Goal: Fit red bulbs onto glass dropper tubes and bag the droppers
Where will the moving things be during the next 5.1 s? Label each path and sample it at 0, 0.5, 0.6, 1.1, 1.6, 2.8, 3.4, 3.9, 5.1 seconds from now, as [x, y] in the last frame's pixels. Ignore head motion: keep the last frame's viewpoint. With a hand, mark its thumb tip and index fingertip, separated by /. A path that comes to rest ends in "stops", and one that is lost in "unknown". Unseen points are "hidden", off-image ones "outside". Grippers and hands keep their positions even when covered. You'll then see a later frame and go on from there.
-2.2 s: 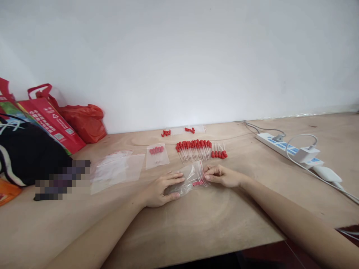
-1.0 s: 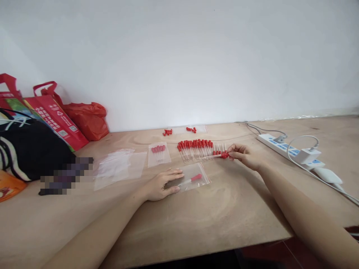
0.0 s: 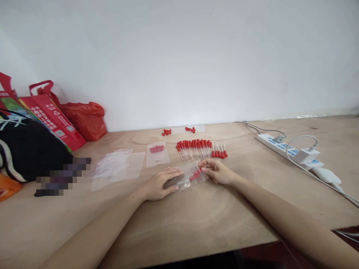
glass dropper with red bulb: [224, 150] [224, 150] [224, 150] [225, 148] [223, 146] [216, 161] [192, 174] [189, 177] [189, 177]
glass dropper with red bulb: [221, 150] [221, 150] [221, 150] [221, 150] [221, 150] [221, 150] [221, 150] [222, 151] [217, 160]
right hand: [200, 170]/[200, 168] [204, 163]/[210, 171] [214, 156]/[217, 159] [228, 153]/[230, 159] [230, 144]/[230, 148] [223, 153]/[225, 157] [197, 169]/[198, 171] [213, 155]/[215, 158] [228, 158]/[227, 158]

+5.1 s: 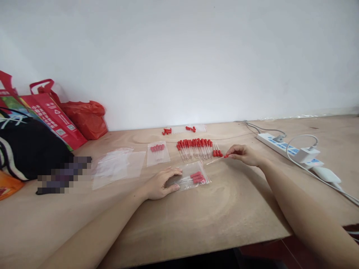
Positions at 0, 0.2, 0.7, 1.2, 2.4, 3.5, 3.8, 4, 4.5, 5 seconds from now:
clear zip bag: [190, 176] [190, 176] [189, 175] [188, 175] [189, 175] [189, 175] [189, 175] [189, 176] [189, 176] [180, 184]
glass dropper with red bulb: [218, 159] [216, 161] [197, 168] [190, 171] [190, 172] hidden hidden hidden hidden hidden
glass dropper with red bulb: [219, 149] [219, 149] [219, 149] [219, 149] [225, 143] [196, 166] [191, 171] [189, 171] hidden hidden
left hand: [179, 188]/[183, 176] [179, 187]/[184, 176] [179, 187]/[184, 172] [179, 187]/[184, 171] [179, 188]/[185, 174] [179, 188]/[184, 171] [179, 188]/[185, 170] [179, 187]/[185, 170] [180, 188]/[184, 172] [182, 178]/[181, 168]
right hand: [228, 157]/[227, 157] [225, 159]/[225, 159] [204, 167]/[202, 164] [197, 166]/[200, 168] [233, 142]/[234, 141] [204, 161]/[206, 159] [196, 165]/[198, 163] [195, 166]/[195, 167] [196, 169]/[200, 169] [192, 170]/[196, 169]

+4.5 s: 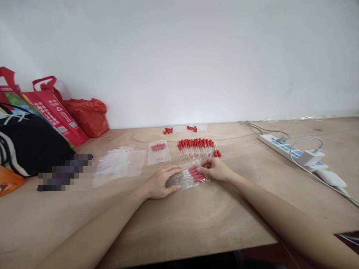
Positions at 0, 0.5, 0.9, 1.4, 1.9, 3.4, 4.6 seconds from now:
clear zip bag: [190, 176] [181, 184] [158, 156] [144, 155] stops
clear zip bag: hidden hidden hidden [113, 163] [109, 163] hidden [184, 177]
glass dropper with red bulb: [217, 150] [217, 150] [217, 150] [217, 150] [217, 150] [217, 165] [193, 179]
left hand: [180, 188]/[184, 172] [183, 178]/[182, 168] [157, 153]/[152, 149] [133, 155]/[123, 151] [124, 150]/[122, 150] unknown
right hand: [197, 169]/[201, 170] [193, 170]/[197, 170] [197, 166]/[199, 162] [200, 164]/[201, 163] [221, 152]/[224, 151] [231, 163]/[228, 164] [203, 182]/[199, 179]

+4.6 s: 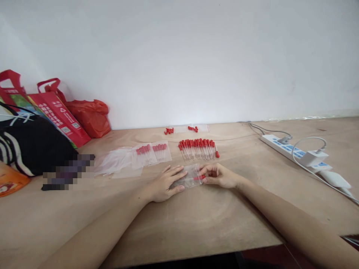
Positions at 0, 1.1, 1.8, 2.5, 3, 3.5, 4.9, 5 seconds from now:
glass dropper with red bulb: [216, 151] hidden [219, 149] [223, 161] [203, 173] [191, 176] [189, 178] [189, 178]
left hand: [184, 188]/[188, 173] [184, 188]/[189, 177] [184, 188]/[181, 186] [184, 189]/[188, 179] [184, 188]/[188, 174] [184, 188]/[191, 175] stops
right hand: [203, 183]/[200, 179] [209, 163]/[208, 166] [223, 152]/[222, 156] [234, 155]/[232, 157] [215, 168]/[212, 166] [201, 174]/[203, 172] [219, 156]/[221, 160] [219, 156]/[222, 161]

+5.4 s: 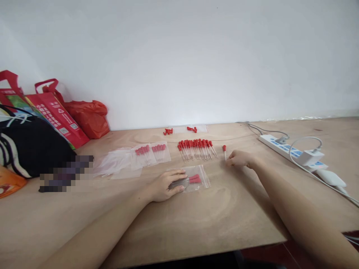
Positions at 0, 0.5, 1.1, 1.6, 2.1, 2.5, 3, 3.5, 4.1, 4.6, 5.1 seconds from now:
glass dropper with red bulb: [225, 153] [230, 149] [210, 160] [191, 174] [187, 174] [187, 174] [187, 174] [187, 174] [187, 174] [187, 174] hidden
glass dropper with red bulb: [213, 149] [213, 149] [213, 149] [213, 149] [213, 149] [213, 148] [213, 148] [218, 152] [212, 151] [208, 167] [193, 170]
left hand: [183, 188]/[188, 177] [183, 188]/[189, 177] [183, 188]/[188, 170] [183, 187]/[188, 169] [183, 187]/[190, 176] unknown
right hand: [226, 163]/[229, 165] [227, 150]/[230, 144] [210, 157]/[214, 157] [196, 174]/[194, 174] [202, 164]/[200, 167] [215, 152]/[217, 148] [214, 152]/[215, 153] [222, 139]/[222, 143] [211, 153]/[209, 157] [212, 167]/[208, 168] [198, 173]/[198, 173]

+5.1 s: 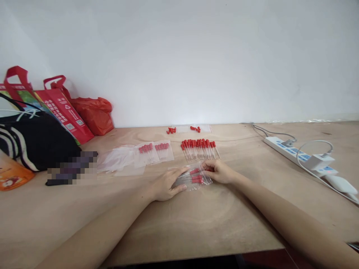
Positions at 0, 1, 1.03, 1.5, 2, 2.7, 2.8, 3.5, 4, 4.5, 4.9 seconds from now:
glass dropper with red bulb: [197, 170] [192, 172] [191, 172] [189, 171] [189, 171] hidden hidden hidden hidden hidden hidden
glass dropper with red bulb: [216, 149] [216, 149] [216, 149] [216, 149] [222, 147] [212, 157] [211, 158] [191, 170] [190, 171] hidden hidden
right hand: [202, 173]/[201, 173] [197, 173]/[202, 174] [197, 173]/[202, 173] [217, 153]/[218, 152] [223, 156]/[223, 146] [210, 152]/[215, 149] [210, 152]/[214, 151] [200, 167]/[199, 161] [198, 169]/[200, 163] [198, 168]/[197, 159] [197, 167]/[199, 157]

